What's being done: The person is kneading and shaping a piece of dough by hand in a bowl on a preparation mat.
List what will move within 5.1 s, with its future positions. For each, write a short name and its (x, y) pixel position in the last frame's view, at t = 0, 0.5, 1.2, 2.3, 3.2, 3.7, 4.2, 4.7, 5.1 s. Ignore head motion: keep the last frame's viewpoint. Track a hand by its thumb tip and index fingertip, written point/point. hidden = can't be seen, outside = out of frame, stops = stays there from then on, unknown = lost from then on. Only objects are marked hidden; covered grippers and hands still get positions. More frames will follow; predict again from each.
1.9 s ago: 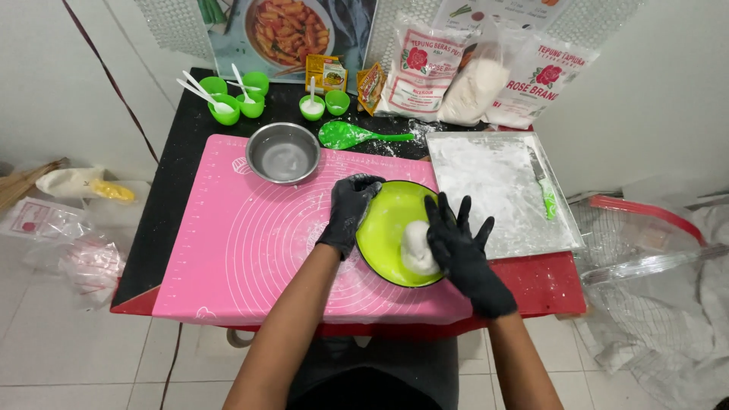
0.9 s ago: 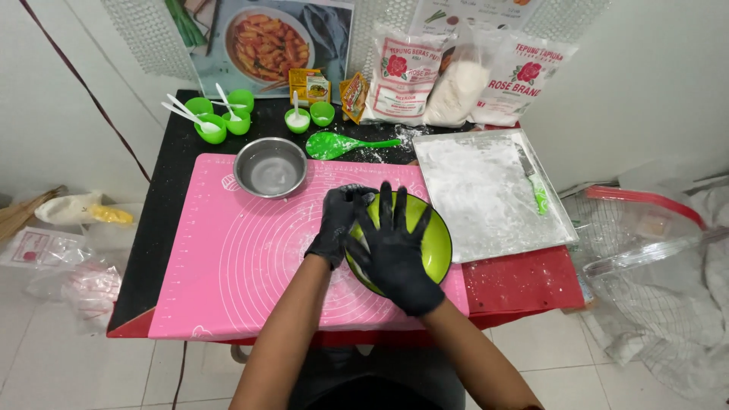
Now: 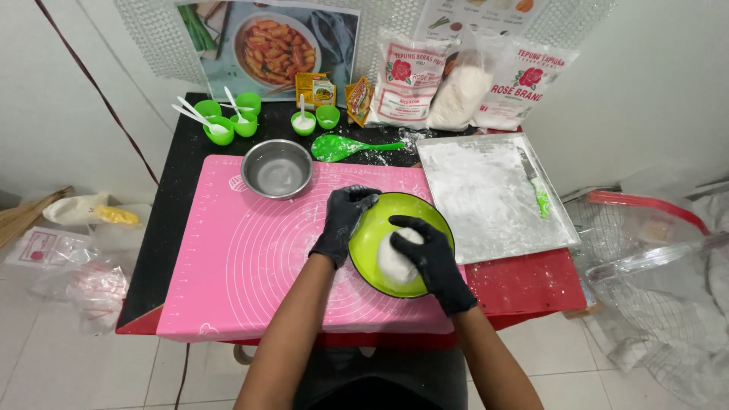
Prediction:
white dough ball: (399, 256) hidden hidden (403, 234) (405, 236) (402, 229) (404, 244) (406, 261) (385, 237)
right hand: (385, 239)/(392, 219) (367, 236)/(359, 211) (337, 241)/(333, 204) (409, 199)/(414, 169) (392, 256)/(381, 230) (386, 197)/(392, 162) (364, 251)/(357, 214) (404, 255)/(398, 220) (366, 204)/(369, 168)

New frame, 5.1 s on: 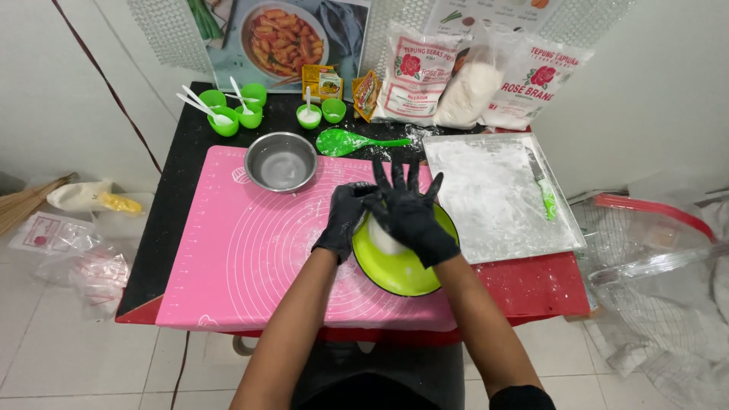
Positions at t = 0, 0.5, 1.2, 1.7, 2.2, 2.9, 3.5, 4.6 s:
white dough ball: (387, 233) hidden hidden (397, 256) (408, 223) (416, 226) (387, 234) (415, 236)
left hand: (383, 194)/(383, 189) (386, 195)/(384, 191) (370, 184)/(378, 182) (379, 189)/(377, 184) stops
right hand: (369, 200)/(373, 163) (355, 268)/(358, 226) (349, 244)/(348, 209) (392, 253)/(377, 228) (430, 176)/(446, 148) (398, 223)/(408, 201) (375, 251)/(372, 221) (399, 215)/(399, 181)

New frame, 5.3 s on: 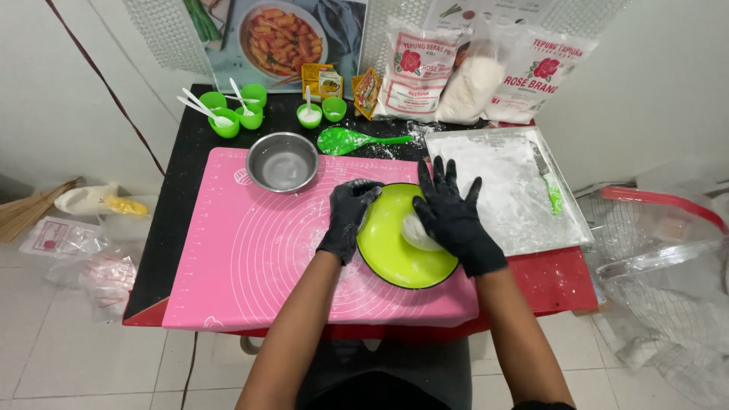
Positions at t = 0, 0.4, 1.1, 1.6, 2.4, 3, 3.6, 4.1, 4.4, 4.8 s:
white dough ball: (421, 231) hidden hidden (404, 249) (393, 250) (415, 253) (414, 251) (414, 250) (385, 238) (394, 242)
left hand: (384, 189)/(382, 184) (378, 193)/(378, 188) (381, 190)/(381, 187) (386, 190)/(383, 185) (385, 190)/(382, 185) (386, 193)/(383, 188) (388, 192)/(384, 186) (384, 204)/(385, 187) (375, 200)/(375, 195) (386, 202)/(385, 186)
right hand: (414, 200)/(419, 165) (365, 232)/(359, 191) (361, 244)/(357, 196) (418, 257)/(400, 219) (397, 275)/(397, 228) (417, 276)/(398, 237) (370, 262)/(362, 222) (408, 233)/(406, 195) (342, 211)/(348, 164) (371, 264)/(360, 230)

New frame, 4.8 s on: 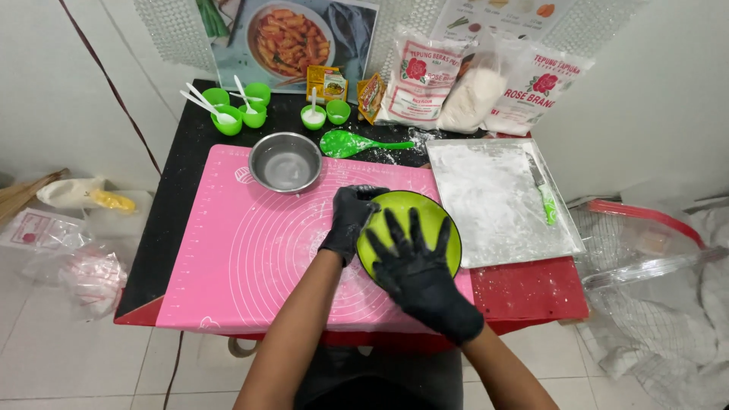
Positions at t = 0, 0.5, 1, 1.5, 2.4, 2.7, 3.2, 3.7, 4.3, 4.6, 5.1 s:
white dough ball: (397, 245) (406, 250) (397, 229) (382, 244) (415, 235) (410, 243) (426, 234) (403, 228) (392, 234) (415, 247) (399, 228)
left hand: (387, 206)/(387, 190) (386, 204)/(386, 188) (380, 203)/(382, 186) (382, 203)/(383, 186) (382, 204)/(384, 188) (381, 204)/(383, 187) (381, 204)/(383, 186) (380, 204)/(381, 188) (372, 198)/(375, 188) (384, 206)/(387, 187) (383, 204)/(384, 186)
right hand: (375, 267)/(365, 232) (400, 228)/(402, 189) (385, 189)/(401, 159) (378, 219)/(387, 180) (397, 239)/(411, 215) (394, 246)/(399, 230) (425, 208)/(417, 180) (377, 204)/(384, 163) (362, 194)/(376, 157) (423, 234)/(418, 197) (406, 195)/(411, 164)

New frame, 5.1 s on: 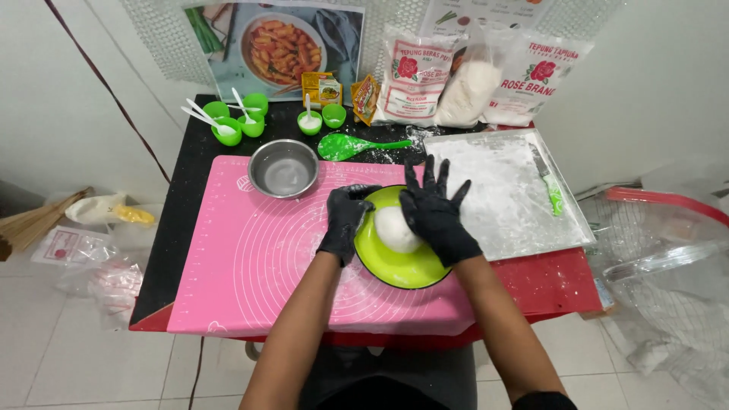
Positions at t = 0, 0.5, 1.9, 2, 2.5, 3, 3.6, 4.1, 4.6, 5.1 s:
white dough ball: (396, 229) (386, 230) (405, 267) (407, 262) (416, 241) (396, 232) (404, 231) (410, 254) (389, 232) (373, 258)
right hand: (401, 197)/(405, 165) (376, 248)/(371, 207) (394, 269)/(381, 229) (362, 266)/(360, 220) (411, 208)/(407, 177) (369, 192)/(379, 158) (384, 255)/(382, 215) (399, 252)/(396, 221) (377, 196)/(378, 166) (368, 246)/(363, 202)

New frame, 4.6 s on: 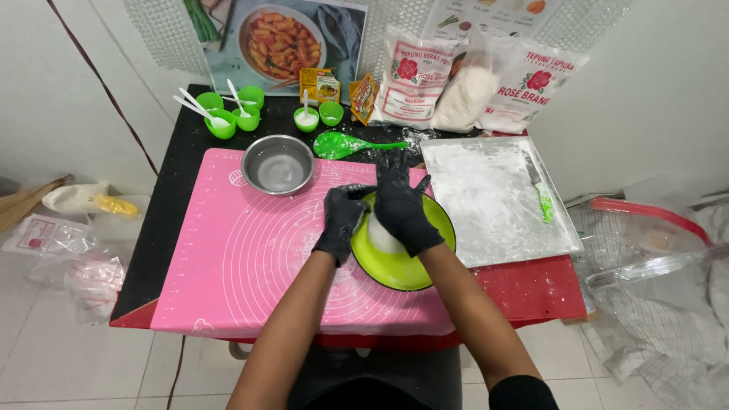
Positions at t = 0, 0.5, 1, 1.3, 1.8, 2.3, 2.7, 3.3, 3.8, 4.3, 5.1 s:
white dough ball: (386, 232) (371, 258) (396, 232) (385, 226) (397, 235) (409, 243) (399, 221) (386, 228) (395, 236) (405, 262) (400, 230)
right hand: (376, 196)/(378, 166) (365, 246)/(363, 201) (436, 264)/(418, 208) (372, 242)/(374, 211) (377, 256)/(367, 234) (416, 235)/(418, 203) (396, 185)/(400, 152) (375, 192)/(390, 159) (351, 275)/(353, 225) (383, 280)/(391, 239) (390, 227)/(399, 200)

